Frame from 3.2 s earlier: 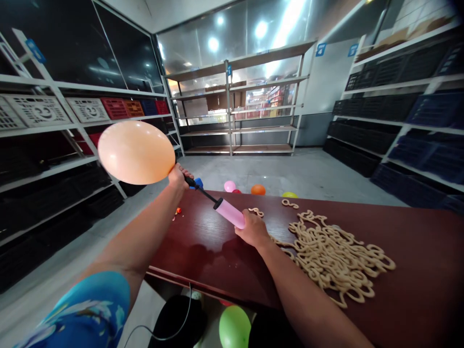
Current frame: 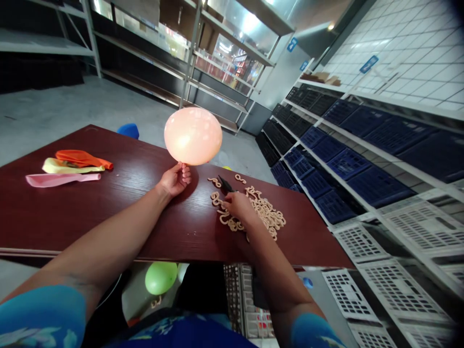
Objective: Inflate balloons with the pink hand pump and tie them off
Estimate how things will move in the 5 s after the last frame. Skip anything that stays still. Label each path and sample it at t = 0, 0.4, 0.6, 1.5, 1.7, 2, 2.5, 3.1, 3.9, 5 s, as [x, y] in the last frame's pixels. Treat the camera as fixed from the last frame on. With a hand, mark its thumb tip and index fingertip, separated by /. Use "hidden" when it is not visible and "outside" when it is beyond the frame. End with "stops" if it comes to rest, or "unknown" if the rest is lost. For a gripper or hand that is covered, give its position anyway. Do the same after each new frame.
peach balloon: [193, 136] [189, 140] [191, 136] [208, 148] [209, 150] [200, 143] [201, 143] [210, 144] [206, 153] [200, 150]
beige plastic S-hook: [218, 200] [215, 186] [211, 184] [206, 178] [209, 176] [209, 174] [144, 136] [171, 173] [187, 171] [196, 176]
left hand: [184, 163]/[182, 167] [184, 162]/[183, 166] [184, 162]/[184, 166] [197, 168]/[197, 176] [198, 168]/[199, 176] [198, 173]/[198, 181] [187, 165]/[187, 171] [193, 167]/[187, 173] [186, 167]/[187, 178] [196, 174]/[197, 182]
right hand: [225, 202]/[226, 204] [222, 186]/[222, 188] [218, 178]/[218, 182] [214, 172]/[216, 177] [218, 169]/[217, 174] [218, 166]/[216, 171] [151, 144]/[150, 143] [196, 174]/[192, 171] [192, 178]/[191, 180] [197, 175]/[199, 178]

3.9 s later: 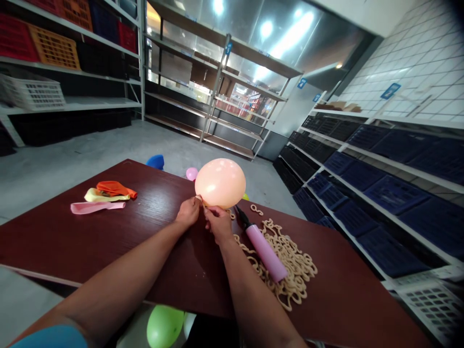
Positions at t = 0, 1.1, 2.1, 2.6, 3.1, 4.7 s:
peach balloon: [220, 184] [214, 181] [216, 179] [215, 180] [207, 182] [221, 171]
beige plastic S-hook: [201, 201] [210, 207] [210, 207] [209, 208] [217, 211] [216, 178]
left hand: [201, 198]/[200, 208] [209, 205]/[210, 213] [212, 202]/[211, 209] [213, 202]/[211, 210] [216, 210]/[208, 216] [203, 193]/[197, 185]
right hand: [205, 209]/[204, 211] [211, 206]/[212, 210] stops

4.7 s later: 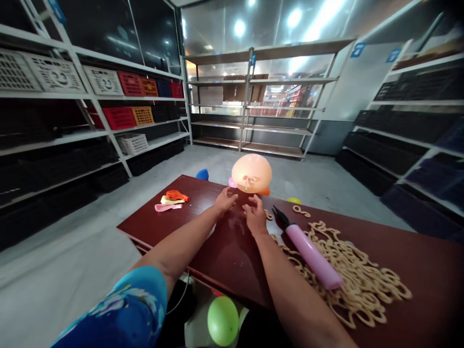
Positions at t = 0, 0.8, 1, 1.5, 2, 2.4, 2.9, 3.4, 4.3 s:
pink hand pump: [307, 251] [307, 251] [307, 251] [307, 251] [307, 251] [307, 251] [298, 237] [270, 236] [250, 211]
orange balloon: [176, 195] [170, 192] [207, 197] [239, 207] [237, 204] [231, 200] [228, 199] [227, 198] [222, 196]
left hand: [238, 195]/[232, 188] [191, 193]/[191, 193] [214, 188]/[213, 188] [240, 201]/[237, 200] [239, 198]/[249, 205] [233, 194]/[236, 193] [234, 198]/[234, 193] [234, 197]/[234, 193] [224, 191]/[225, 192]

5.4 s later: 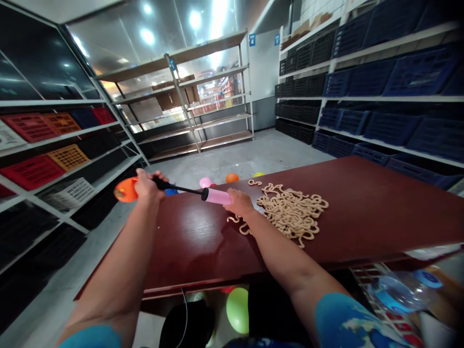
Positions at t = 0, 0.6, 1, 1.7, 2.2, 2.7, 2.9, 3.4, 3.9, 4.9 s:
orange balloon: [127, 190] [160, 179] [154, 178] [141, 176] [123, 172] [112, 166] [82, 158] [148, 181] [83, 168] [107, 179]
left hand: [140, 166]/[150, 177] [180, 172]/[187, 182] unknown

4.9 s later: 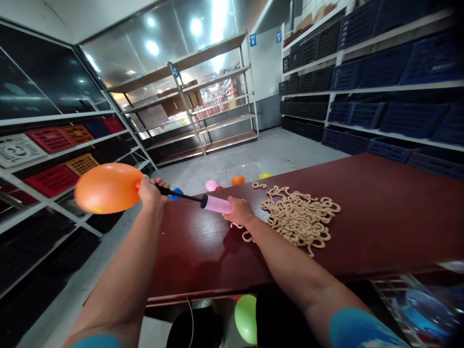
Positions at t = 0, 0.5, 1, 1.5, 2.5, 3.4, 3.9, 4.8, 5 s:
orange balloon: [109, 189] [114, 197] [120, 199] [104, 185] [69, 187] [73, 181] [128, 192] [103, 182] [140, 194]
left hand: [148, 174]/[151, 183] [159, 181]/[161, 189] [161, 181]/[169, 190] [152, 177]/[154, 185] [141, 170]/[137, 178] [145, 171]/[145, 180] [171, 180]/[175, 188] [155, 172]/[160, 181] [181, 182]/[185, 190]

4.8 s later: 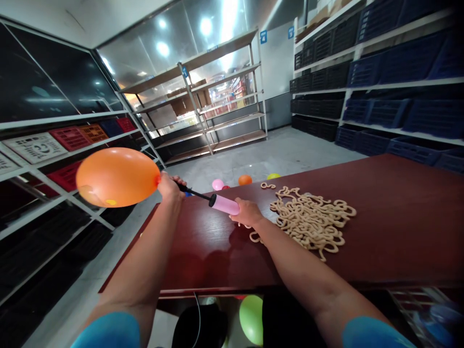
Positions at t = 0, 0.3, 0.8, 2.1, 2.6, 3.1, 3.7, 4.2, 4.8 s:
orange balloon: [118, 178] [151, 191] [94, 179] [138, 191] [113, 186] [138, 193] [90, 185] [153, 196] [99, 187]
left hand: [165, 170]/[170, 179] [190, 180]/[194, 188] [152, 163]/[154, 172] [179, 178]/[183, 186] [161, 175]/[162, 181] [179, 178]/[185, 186] [151, 169]/[152, 178] [189, 186]/[193, 192] [150, 172]/[154, 180]

